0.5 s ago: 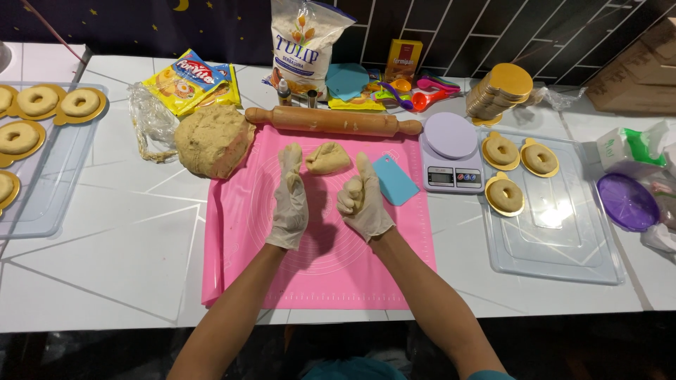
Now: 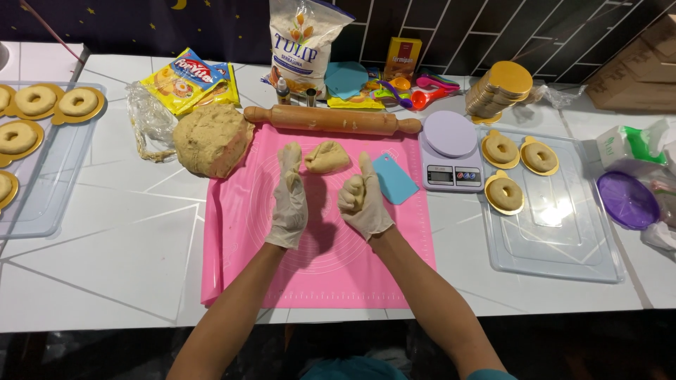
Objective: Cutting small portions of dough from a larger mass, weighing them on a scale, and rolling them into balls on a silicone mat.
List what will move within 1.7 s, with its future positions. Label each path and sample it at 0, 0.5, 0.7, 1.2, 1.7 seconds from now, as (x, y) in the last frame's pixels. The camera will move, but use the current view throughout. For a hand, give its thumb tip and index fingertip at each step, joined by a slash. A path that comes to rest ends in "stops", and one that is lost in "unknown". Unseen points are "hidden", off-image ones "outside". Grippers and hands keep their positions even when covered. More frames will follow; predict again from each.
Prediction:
small dough ball: (355, 189) (353, 187) (336, 178) (337, 172) (351, 179)
left hand: (281, 178)/(285, 150) (285, 178)/(289, 150) (287, 176)/(291, 149) (291, 175)/(294, 147) (296, 176)/(297, 149)
right hand: (368, 157)/(358, 183) (361, 158)/(352, 176) (347, 159)/(332, 166) (352, 152)/(335, 158) (359, 150)/(347, 153)

